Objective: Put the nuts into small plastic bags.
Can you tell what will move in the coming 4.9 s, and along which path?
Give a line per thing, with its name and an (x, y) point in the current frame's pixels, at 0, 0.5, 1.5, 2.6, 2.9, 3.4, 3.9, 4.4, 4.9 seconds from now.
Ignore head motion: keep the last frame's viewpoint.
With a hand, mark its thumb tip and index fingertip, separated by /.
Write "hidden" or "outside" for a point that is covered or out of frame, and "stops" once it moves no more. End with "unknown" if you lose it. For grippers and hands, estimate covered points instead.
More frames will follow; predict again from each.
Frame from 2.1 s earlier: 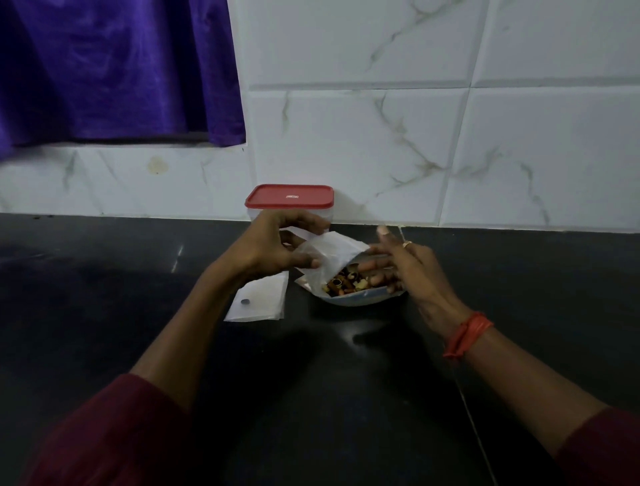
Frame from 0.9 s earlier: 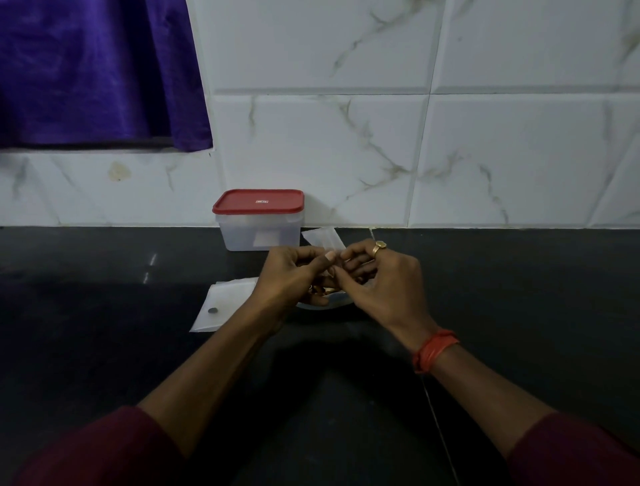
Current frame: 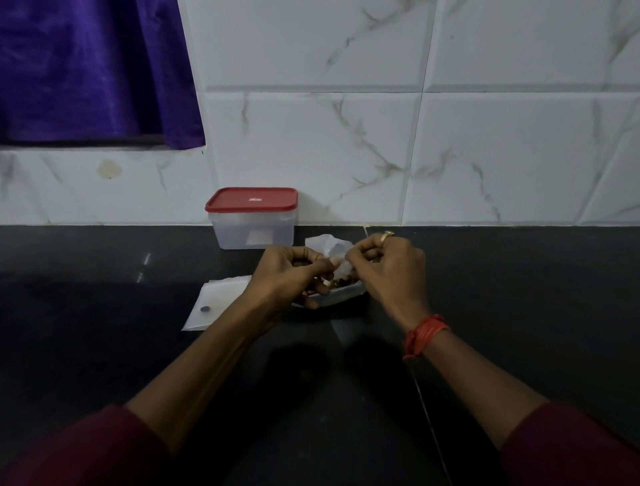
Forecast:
small clear zip bag: (330, 251) (322, 251) (320, 266) (278, 264) (281, 266) (278, 264) (280, 266) (279, 268) (279, 260)
small wooden spoon: hidden hidden hidden (337, 268) (334, 272) (331, 272) (336, 270) (335, 257) (307, 257)
left hand: (336, 260)/(330, 270) (330, 266)/(327, 273) (336, 296)/(332, 236) (293, 273)/(288, 237) (298, 273)/(290, 238) (294, 272)/(288, 235) (296, 278)/(287, 241) (302, 283)/(289, 244) (301, 271)/(288, 239)
right hand: (349, 247)/(352, 253) (335, 265)/(334, 256) (330, 279)/(333, 251) (358, 261)/(351, 258) (353, 264)/(344, 260) (347, 260)/(340, 259) (360, 257)/(352, 264) (368, 243)/(358, 244) (324, 258)/(317, 246)

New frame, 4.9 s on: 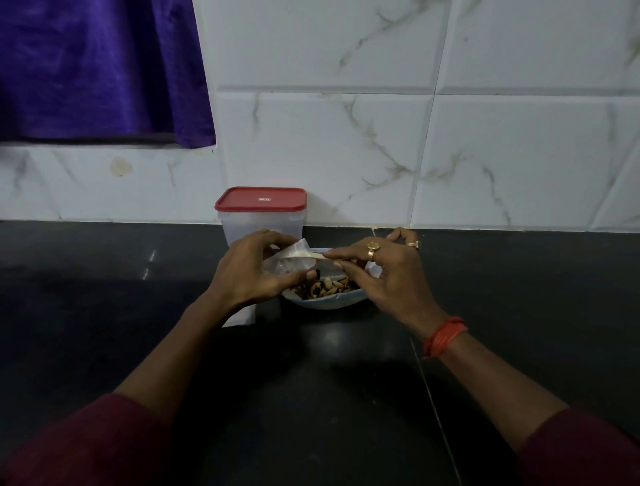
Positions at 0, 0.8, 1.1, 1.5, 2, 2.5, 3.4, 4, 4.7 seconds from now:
small wooden spoon: (318, 258) (336, 274) (353, 259) (350, 270) (340, 276) (342, 276) (347, 276) (354, 271) (331, 256)
left hand: (313, 272)/(298, 239) (302, 270)/(291, 237) (302, 287)/(292, 245) (301, 285)/(295, 242) (303, 286)/(296, 246) (301, 282)/(294, 244) (303, 283)/(297, 246) (303, 285)/(296, 246) (314, 282)/(302, 242)
right hand: (336, 259)/(328, 247) (358, 267)/(351, 262) (374, 253)/(368, 250) (368, 259)/(356, 256) (359, 267)/(346, 267) (371, 263)/(359, 270) (370, 258)/(360, 264) (376, 251)/(369, 253) (353, 248)/(342, 243)

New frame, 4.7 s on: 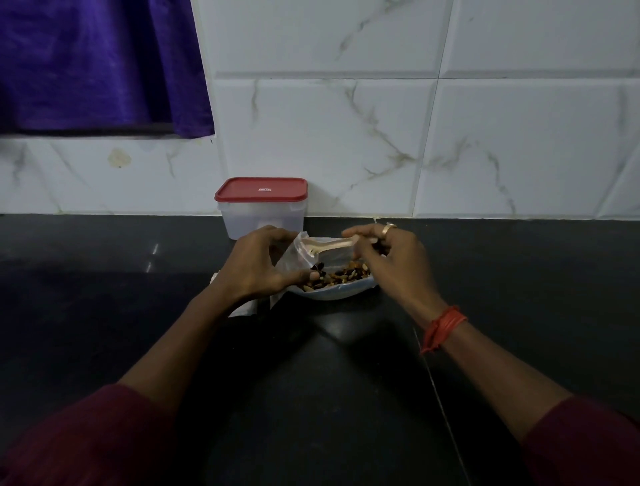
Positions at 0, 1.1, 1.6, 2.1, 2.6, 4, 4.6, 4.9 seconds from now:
small clear zip bag: (293, 261) (284, 260) (284, 261) (287, 262) (290, 263) (288, 253) (312, 271) (334, 292)
small wooden spoon: (332, 246) (336, 263) (342, 268) (346, 267) (350, 255) (347, 269) stops
left hand: (315, 272)/(302, 232) (299, 271)/(290, 234) (299, 271)/(291, 236) (306, 272)/(296, 238) (306, 279)/(298, 236) (311, 256)/(300, 222) (320, 264)/(309, 224) (314, 279)/(314, 277)
right hand: (355, 237)/(343, 232) (352, 256)/(345, 248) (358, 250)/(349, 253) (372, 249)/(365, 262) (382, 239)/(372, 241) (344, 259)/(340, 239) (335, 247)/(332, 249) (337, 278)/(342, 261)

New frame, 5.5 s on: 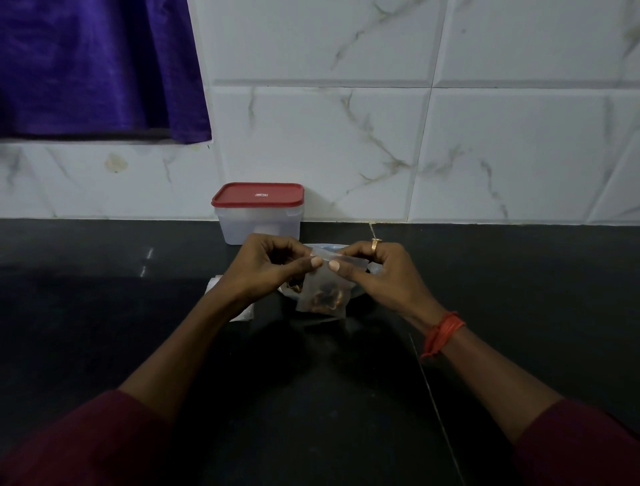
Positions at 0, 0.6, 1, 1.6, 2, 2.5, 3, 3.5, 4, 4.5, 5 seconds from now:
small clear zip bag: (328, 286) (327, 284) (324, 281) (329, 262) (321, 240) (411, 235) (427, 248) (434, 251) stops
small clear zip bag: (235, 309) (235, 309) (235, 309) (235, 309) (235, 309) (235, 309) (235, 309) (235, 309) (229, 299) (244, 279) (330, 236)
left hand: (317, 262)/(314, 262) (324, 261)/(322, 261) (311, 257)/(307, 259) (341, 282)/(337, 252) (336, 255)/(327, 242) (323, 241)/(317, 232) (317, 242)/(310, 228) (256, 245)/(258, 241) (229, 296)/(237, 271) (237, 253)/(239, 249) (331, 250)/(324, 235)
right hand: (331, 265)/(333, 258) (329, 262)/(333, 258) (340, 259)/(346, 254) (360, 238)/(355, 235) (339, 268)/(340, 245) (426, 235)/(425, 236) (436, 247)/(434, 238) (349, 250)/(348, 248) (317, 281)/(321, 281) (316, 272)/(314, 270) (334, 255)/(336, 236)

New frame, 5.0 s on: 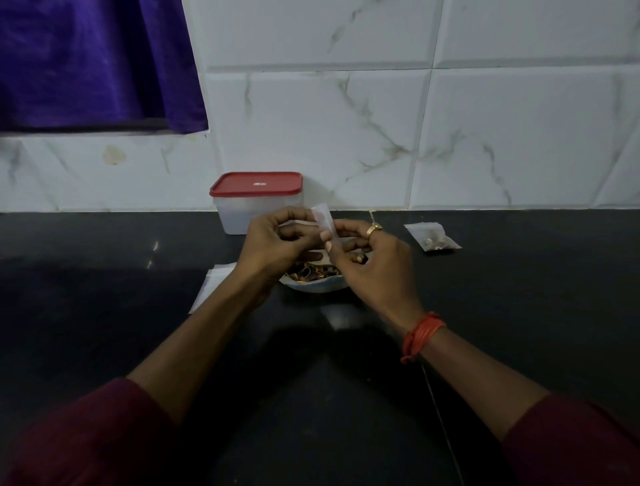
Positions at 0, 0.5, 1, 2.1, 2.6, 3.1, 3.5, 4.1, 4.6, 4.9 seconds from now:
small clear zip bag: (323, 222) (318, 225) (334, 244) (324, 259) (287, 239) (277, 249) (279, 252) (282, 254) (286, 252) (286, 247)
left hand: (326, 237)/(320, 222) (326, 241)/(319, 234) (328, 254)/(323, 247) (340, 285)/(329, 230) (300, 244)/(279, 210) (299, 258)/(281, 220) (303, 256)/(289, 223) (303, 248)/(291, 225) (302, 244)/(291, 222) (298, 241)/(286, 217)
right hand: (330, 242)/(332, 223) (331, 245)/(321, 235) (350, 241)/(349, 236) (343, 252)/(331, 245) (346, 268)/(367, 259) (338, 246)/(336, 239) (347, 242)/(342, 242) (342, 248)/(334, 252) (347, 255)/(338, 262) (359, 251)/(349, 257)

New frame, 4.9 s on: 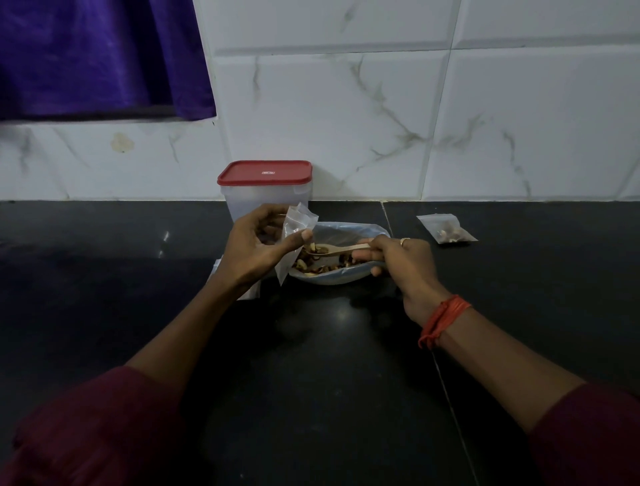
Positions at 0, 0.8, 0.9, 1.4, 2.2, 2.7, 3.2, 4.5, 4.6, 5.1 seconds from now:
small clear zip bag: (295, 235) (298, 234) (297, 233) (280, 219) (288, 222) (294, 230) (295, 230) (294, 229) (294, 228) (296, 234)
small wooden spoon: (341, 250) (339, 219) (345, 214) (352, 240) (348, 246) (350, 247) (337, 249) (337, 258) (339, 251) (356, 217)
left hand: (307, 231)/(294, 206) (315, 239)/(302, 205) (312, 239)/(302, 205) (287, 221)/(273, 196) (292, 221)/(281, 200) (304, 229)/(293, 200) (304, 230)/(292, 201) (302, 227)/(291, 201) (301, 227)/(291, 202) (314, 241)/(299, 208)
right hand: (370, 242)/(360, 249) (354, 226)/(347, 213) (362, 218)/(355, 206) (356, 235)/(351, 230) (357, 241)/(349, 235) (354, 239)/(350, 237) (347, 244)/(338, 239) (363, 244)/(353, 255) (365, 242)/(354, 250) (392, 211)/(377, 211)

